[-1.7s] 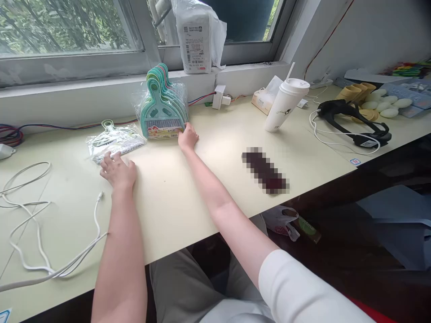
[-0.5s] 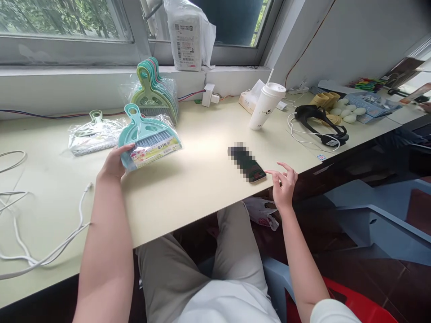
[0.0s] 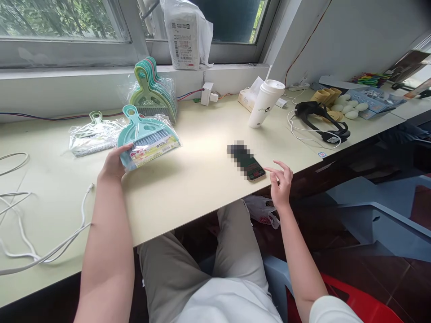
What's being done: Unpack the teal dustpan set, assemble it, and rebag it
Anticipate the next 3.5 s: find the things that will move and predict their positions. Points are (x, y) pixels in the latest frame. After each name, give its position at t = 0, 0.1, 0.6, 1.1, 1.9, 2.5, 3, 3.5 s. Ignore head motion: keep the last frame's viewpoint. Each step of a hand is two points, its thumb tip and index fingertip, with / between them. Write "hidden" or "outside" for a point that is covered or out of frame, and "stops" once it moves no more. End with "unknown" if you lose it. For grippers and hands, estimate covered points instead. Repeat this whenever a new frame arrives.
teal dustpan: (144, 138) (144, 138) (144, 138) (142, 135) (150, 140) (149, 152) (153, 151) (158, 136)
teal hand brush with blue bristles: (142, 134) (142, 134) (142, 134) (139, 132) (148, 139) (144, 151) (149, 151) (153, 133)
colorful paper label: (152, 150) (152, 149) (150, 152) (154, 144) (164, 145) (163, 152) (167, 151) (170, 142)
clear plastic bag: (146, 135) (147, 135) (149, 133) (149, 130) (154, 138) (133, 151) (120, 160) (62, 165)
right hand: (270, 172)/(261, 168) (270, 168)/(261, 163) (161, 143)/(158, 147) (160, 142)/(162, 153) (165, 138)/(170, 132) (162, 146)/(162, 138) (169, 144)/(168, 136) (175, 135)/(177, 130)

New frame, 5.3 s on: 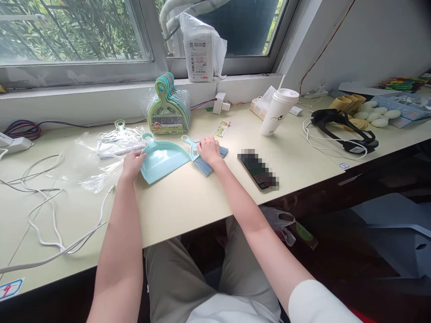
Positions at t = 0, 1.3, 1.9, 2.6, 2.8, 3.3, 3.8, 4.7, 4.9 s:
teal dustpan: hidden (194, 164) (191, 169) (191, 166) (190, 166) (189, 165) (182, 149) (161, 146) (161, 145)
teal hand brush with blue bristles: (204, 154) (193, 161) (190, 167) (189, 164) (188, 163) (187, 162) (182, 149) (160, 144) (159, 143)
colorful paper label: (222, 129) (222, 129) (222, 129) (222, 129) (222, 129) (222, 129) (222, 129) (201, 143) (199, 143)
right hand: (199, 143)/(200, 146) (185, 154)/(186, 153) (182, 159)/(184, 156) (180, 160)/(182, 159) (180, 160)/(182, 159) (178, 156)/(182, 155) (196, 137)/(194, 137) (213, 144)/(206, 143) (204, 147)/(200, 141)

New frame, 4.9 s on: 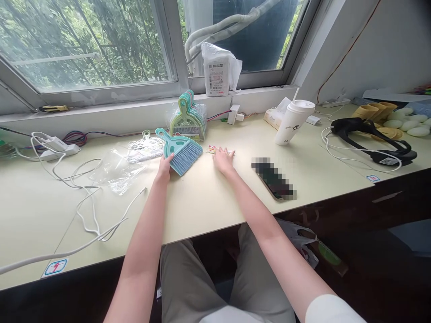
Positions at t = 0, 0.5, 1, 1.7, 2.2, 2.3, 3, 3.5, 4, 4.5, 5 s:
teal dustpan: (181, 152) (180, 152) (189, 152) (185, 148) (188, 148) (188, 148) (196, 145) (195, 147) (187, 157) (193, 151) (192, 152)
teal hand brush with blue bristles: (179, 150) (178, 149) (188, 152) (181, 148) (184, 146) (184, 146) (193, 143) (191, 145) (184, 156) (189, 150) (189, 149)
colorful paper label: (215, 151) (214, 156) (203, 149) (193, 155) (196, 155) (196, 155) (202, 150) (201, 153) (195, 159) (200, 155) (198, 155)
clear plastic bag: (118, 171) (118, 171) (118, 171) (118, 171) (118, 171) (118, 171) (122, 171) (146, 164) (144, 161) (154, 151) (161, 146)
left hand: (175, 154)/(172, 151) (174, 153)/(170, 149) (185, 152)/(184, 151) (184, 157)/(181, 148) (187, 158)/(183, 145) (187, 159)/(183, 146) (148, 165)/(132, 162) (167, 162)/(166, 156) (161, 164)/(161, 155) (170, 161)/(174, 147) (178, 157)/(182, 146)
right hand: (219, 155)/(215, 149) (210, 157)/(213, 151) (204, 146)/(203, 143) (194, 155)/(199, 145) (196, 155)/(197, 153) (196, 155)/(197, 153) (202, 151)/(204, 150) (202, 153)/(204, 151) (193, 159)/(197, 157) (199, 155)/(202, 153) (197, 155)/(200, 153)

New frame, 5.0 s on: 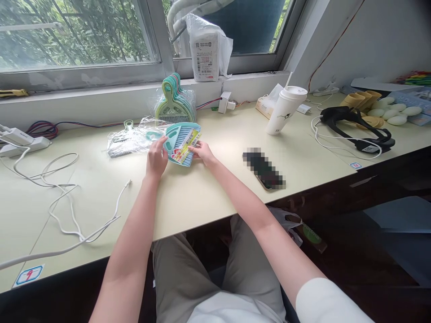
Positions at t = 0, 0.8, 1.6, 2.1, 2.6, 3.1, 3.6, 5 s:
teal dustpan: (179, 144) (173, 137) (179, 134) (172, 141) (183, 137) (186, 134) (179, 140) (181, 129)
teal hand brush with blue bristles: (176, 141) (169, 136) (176, 134) (170, 139) (179, 135) (183, 132) (175, 137) (179, 126)
colorful paper label: (186, 147) (183, 144) (189, 140) (184, 145) (192, 141) (194, 139) (188, 143) (192, 139)
clear plastic bag: (143, 137) (146, 132) (143, 128) (133, 124) (121, 119) (135, 123) (155, 131) (169, 126)
left hand: (164, 149)/(169, 137) (154, 136)/(150, 128) (144, 138)/(134, 130) (143, 140)/(133, 130) (136, 145)/(122, 132) (153, 147)/(146, 133) (161, 144)/(169, 145) (181, 144)/(175, 135)
right hand: (185, 147)/(189, 145) (183, 143)/(186, 142) (189, 140)/(192, 138) (185, 145)/(186, 141) (193, 143)/(194, 139) (193, 141)/(196, 138) (188, 145)/(190, 141) (190, 138)/(205, 124)

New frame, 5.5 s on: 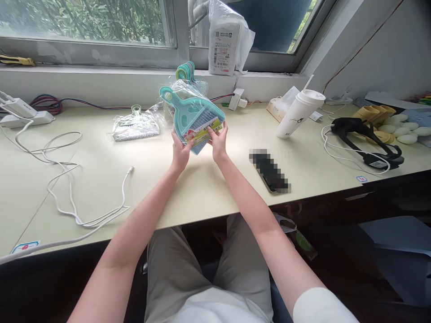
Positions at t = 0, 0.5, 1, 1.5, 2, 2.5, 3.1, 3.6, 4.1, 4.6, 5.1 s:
teal dustpan: (194, 117) (200, 118) (203, 119) (191, 122) (191, 124) (189, 124) (190, 125) (188, 123) (184, 125) (186, 124) (189, 120)
teal hand brush with blue bristles: (192, 116) (198, 117) (201, 118) (190, 120) (190, 122) (187, 122) (188, 123) (186, 121) (182, 123) (184, 121) (187, 117)
colorful paper label: (203, 131) (205, 133) (206, 135) (197, 130) (197, 131) (194, 131) (195, 132) (193, 131) (189, 131) (191, 131) (194, 126)
clear plastic bag: (187, 108) (192, 107) (196, 107) (187, 114) (188, 118) (185, 119) (185, 120) (184, 118) (181, 120) (184, 118) (186, 113)
black smartphone: (269, 171) (269, 171) (269, 171) (269, 171) (269, 171) (270, 172) (291, 163) (295, 161) stops
left hand: (196, 139)/(179, 121) (197, 141)/(182, 118) (200, 143)/(184, 118) (189, 137)/(178, 122) (187, 140)/(180, 125) (185, 139)/(177, 126) (186, 141)/(178, 129) (183, 140)/(175, 128) (179, 138)/(170, 124) (182, 139)/(173, 124) (184, 137)/(174, 125)
right hand: (208, 123)/(223, 119) (212, 122)/(219, 123) (214, 120)/(216, 122) (220, 122)/(223, 120) (292, 192)/(284, 187) (266, 190)/(299, 174) (291, 178)/(320, 162) (207, 136)/(206, 136) (205, 129)/(205, 129) (208, 130)/(211, 131) (211, 123)/(213, 124)

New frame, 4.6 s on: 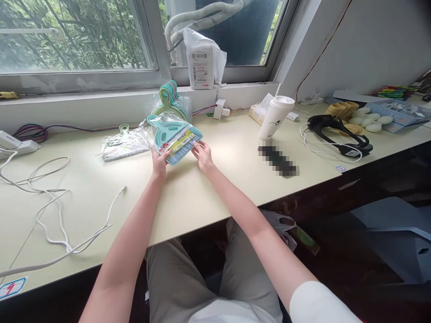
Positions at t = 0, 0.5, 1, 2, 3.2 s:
teal dustpan: (174, 138) (176, 134) (178, 135) (181, 133) (182, 130)
teal hand brush with blue bristles: (172, 135) (173, 132) (176, 133) (179, 132) (179, 129)
colorful paper label: (179, 144) (181, 139) (182, 143) (188, 141) (190, 139)
left hand: (171, 152)/(161, 139) (173, 151)/(163, 140) (175, 152)/(161, 136) (175, 147)/(170, 139) (184, 153)/(187, 141)

